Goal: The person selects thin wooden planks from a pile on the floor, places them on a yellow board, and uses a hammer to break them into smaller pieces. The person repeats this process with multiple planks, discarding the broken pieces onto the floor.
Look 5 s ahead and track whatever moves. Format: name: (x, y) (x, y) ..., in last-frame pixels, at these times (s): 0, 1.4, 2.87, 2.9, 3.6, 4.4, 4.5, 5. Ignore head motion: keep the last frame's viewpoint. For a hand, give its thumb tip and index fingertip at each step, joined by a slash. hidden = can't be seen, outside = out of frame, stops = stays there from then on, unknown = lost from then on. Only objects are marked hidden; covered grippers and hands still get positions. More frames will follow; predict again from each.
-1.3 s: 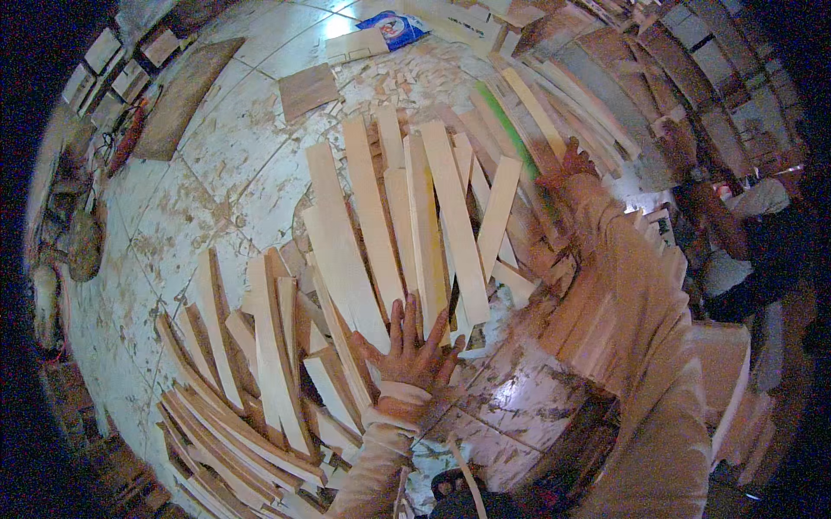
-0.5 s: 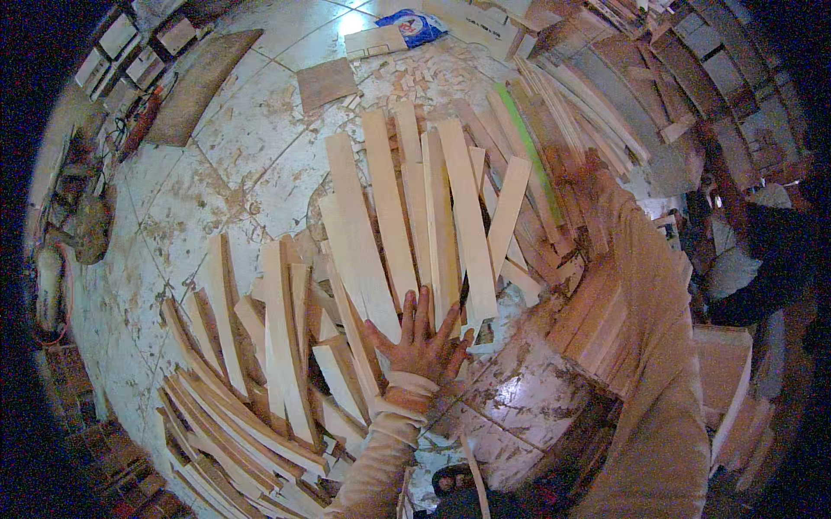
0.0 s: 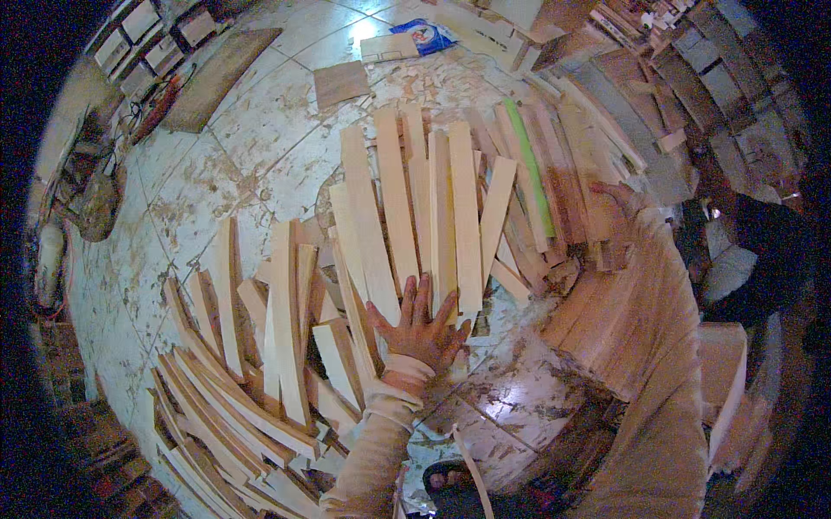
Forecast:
bundle of thin wooden planks: (561, 182) (546, 179) (540, 277) (544, 294) outside outside outside (490, 487)
left hand: (465, 330)/(453, 295) (549, 236)/(500, 216) (523, 340)/(514, 305) (524, 355)/(516, 320) outside unknown
right hand: (592, 186)/(599, 192) (571, 206)/(559, 211) (537, 327)/(522, 319) (542, 341)/(526, 332) outside outside outside (490, 516)/(492, 500)

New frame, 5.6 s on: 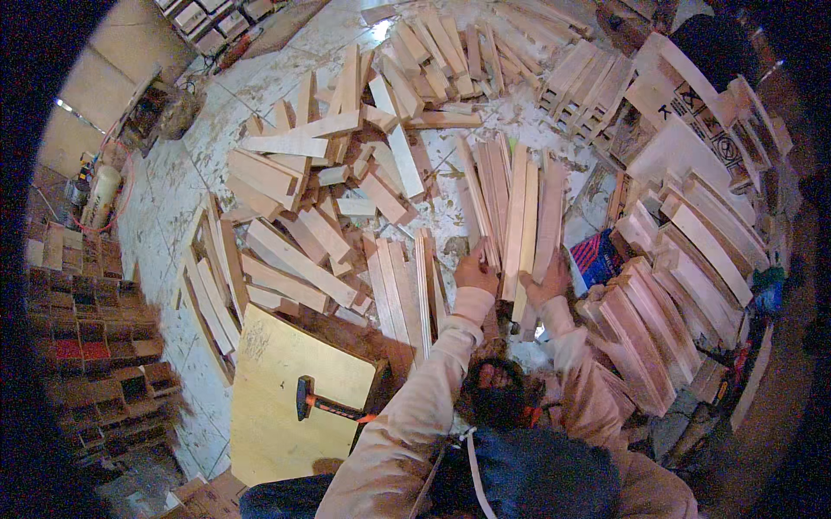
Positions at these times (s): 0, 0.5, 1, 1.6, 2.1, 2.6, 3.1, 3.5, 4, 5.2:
bundle of thin wooden planks: (514, 223) (522, 223) (521, 233) (522, 230) (525, 236) (526, 234) (522, 231) (523, 228) (523, 228) hidden
green-faced thin plank: hidden hidden hidden hidden (550, 206) (550, 206) (550, 206) (550, 206) (550, 206) (530, 194)
thin pinkish wooden plank: hidden (551, 215) (567, 247) stops
left hand: (489, 262)/(486, 248) (450, 347)/(444, 340) (409, 413)/(401, 406) (296, 446)/(295, 435) (257, 478)/(249, 467) (260, 474)/(253, 464) (260, 472)/(255, 461) (261, 470)/(256, 461) stops
right hand: (522, 273)/(552, 247) (519, 281)/(557, 257) (424, 312)/(463, 275) (491, 264)/(505, 232) (475, 290)/(495, 263) (443, 331)/(459, 298) (478, 307)/(496, 278) (444, 275)/(467, 252) (452, 272)/(465, 253) (497, 244)/(507, 229)

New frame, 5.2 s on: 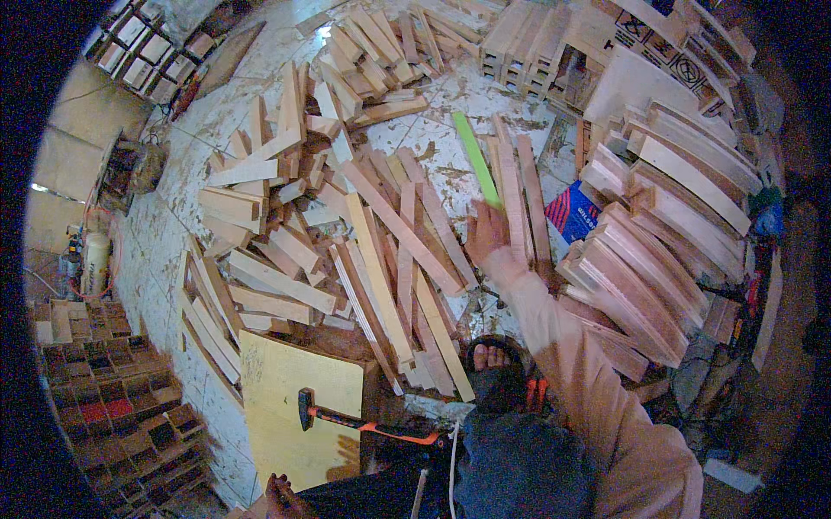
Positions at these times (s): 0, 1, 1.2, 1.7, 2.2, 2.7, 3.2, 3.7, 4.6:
hammer with orange and black handle: (358, 424) (358, 424) (358, 424) (358, 424) (358, 424) (358, 424) (379, 403) (321, 392) (294, 427)
green-faced thin plank: (478, 163) (444, 201) stops
stack of thin pale wooden strips: (366, 318) (366, 318) (366, 318) (366, 318) (366, 318) (366, 318) (330, 422) (313, 430) (321, 435)
thin pinkish wooden plank: (535, 208) (535, 208) (535, 208) (535, 208) (501, 185) (475, 201) (475, 201) (475, 201) hidden
narrow pale wooden plank: (512, 175) (512, 175) (512, 175) (480, 172) (472, 201) (472, 201) hidden hidden hidden
thin tan wooden plank: hidden (501, 179) (482, 181) (467, 212) (467, 212) hidden hidden hidden hidden
left hand: (282, 484)/(276, 476) (281, 485)/(277, 476) (282, 484)/(276, 476) (282, 482)/(276, 475) (279, 492)/(273, 483) outside (329, 457)/(302, 452) (310, 462)/(291, 457) (310, 470)/(299, 469)
right hand: (467, 220)/(475, 204) (480, 230)/(502, 207) (474, 225)/(493, 204) (489, 236)/(496, 204) (502, 220)/(516, 198) (370, 306)/(351, 282) (412, 418)/(418, 387) (389, 374)/(385, 351) (249, 235)/(258, 222)

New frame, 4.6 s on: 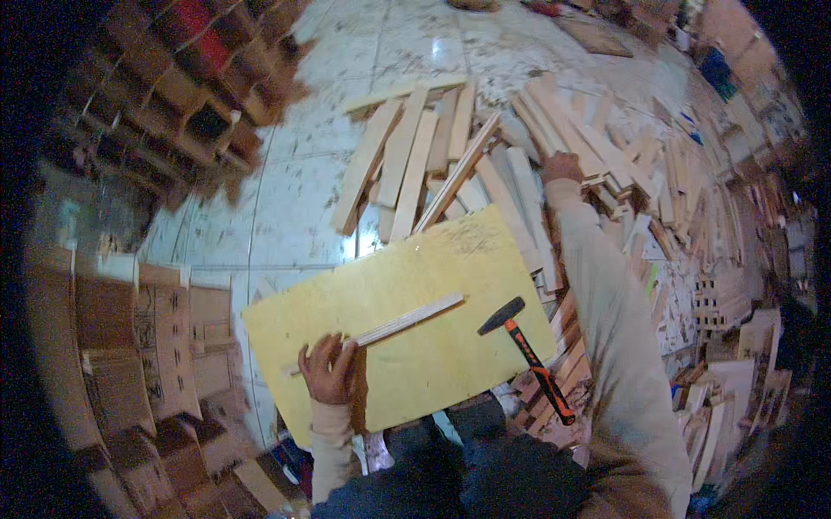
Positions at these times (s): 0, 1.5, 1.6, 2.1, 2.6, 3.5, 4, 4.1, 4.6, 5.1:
stack of thin pale wooden strips: (383, 332) (378, 320) (373, 319) (359, 317) (361, 320) (376, 306) (362, 319) stops
left hand: (352, 354)/(349, 344) (292, 377)/(278, 366) (288, 376)/(275, 365) (279, 378)/(266, 368) (280, 383)/(270, 375) (295, 466)/(290, 462) (289, 477)/(287, 469) (277, 476)/(274, 468) (305, 382)/(303, 375) (340, 367)/(334, 359)
right hand: (543, 162)/(553, 165) (466, 294)/(465, 277) (460, 297)/(460, 280) (449, 295)/(446, 281) (452, 298)/(448, 287) (448, 304)/(434, 293) (445, 312)/(431, 299) stops

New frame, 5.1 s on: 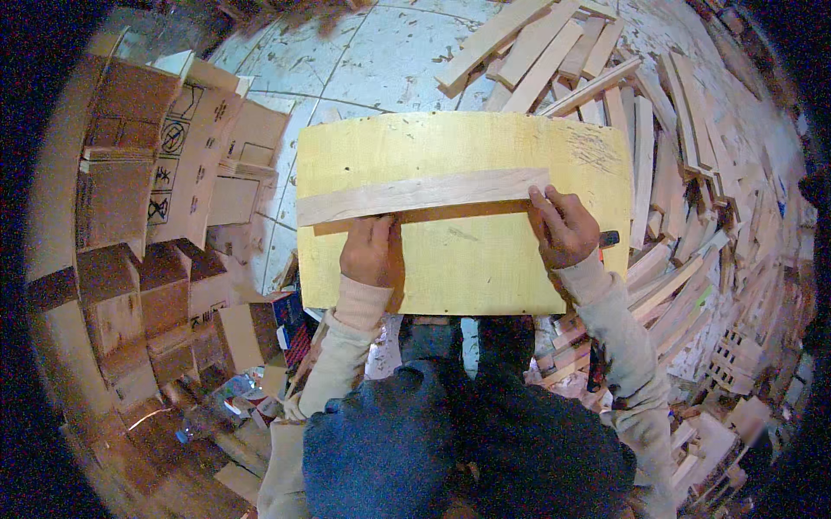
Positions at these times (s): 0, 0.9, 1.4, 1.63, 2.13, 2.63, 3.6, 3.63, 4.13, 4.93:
hammer with orange and black handle: (605, 254) (598, 281) (562, 247) (740, 386) (716, 435) (594, 249) (546, 241) (553, 241) (541, 238) (513, 249)
stack of thin pale wooden strips: (423, 193) (422, 194) (421, 193) (423, 194) (421, 191) (422, 188) (420, 187) (421, 186) (432, 191) (560, 180)
left hand: (394, 226)/(393, 213) (520, 199)/(523, 186) (517, 197)/(506, 169) (506, 187)/(501, 160) (488, 183)/(500, 152) (510, 202)/(515, 167) (510, 201)/(501, 152) (511, 201)/(503, 154) (335, 227)/(325, 188) (457, 205)/(447, 168)
right hand: (538, 214)/(535, 191) (594, 299)/(614, 296) (571, 309)/(562, 323) (683, 379)/(648, 367) (696, 441)/(657, 394) (585, 318)/(583, 330) (555, 291)/(551, 308) (554, 287)/(550, 303) (539, 279)/(533, 295) (512, 293)/(505, 287)

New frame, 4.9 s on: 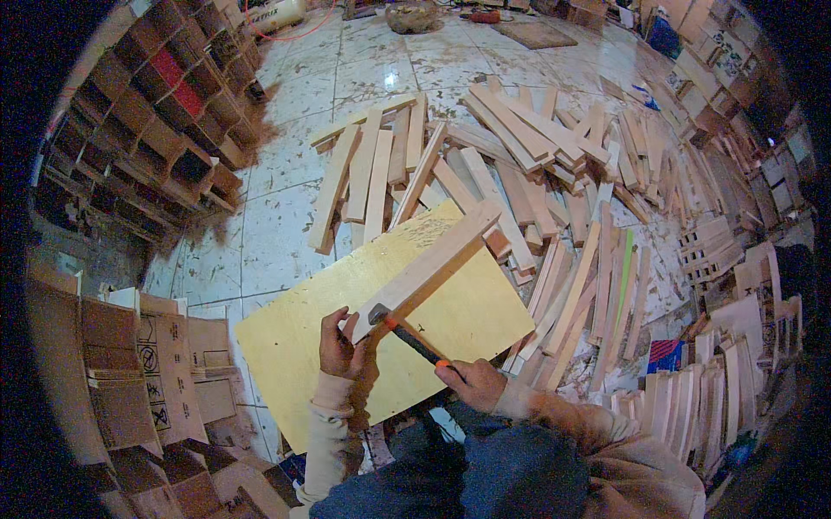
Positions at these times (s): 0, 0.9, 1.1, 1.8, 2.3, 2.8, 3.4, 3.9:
hammer with orange and black handle: (413, 341) (410, 341) (409, 341) (414, 338) (408, 325) (416, 333) (402, 335) (509, 286)
left hand: (365, 333)/(346, 310) (288, 470)/(276, 461) (288, 475)/(277, 466) (288, 426)/(279, 420) (364, 332)/(350, 323) (368, 337)/(337, 314) (375, 344)/(337, 313) (376, 344)/(339, 315)
right hand: (436, 371)/(436, 369) (432, 369)/(439, 368) (433, 370)/(441, 369) (447, 363)/(460, 374) (452, 367)/(469, 376) (457, 358)/(479, 368) (445, 361)/(456, 369) (455, 363)/(469, 364)

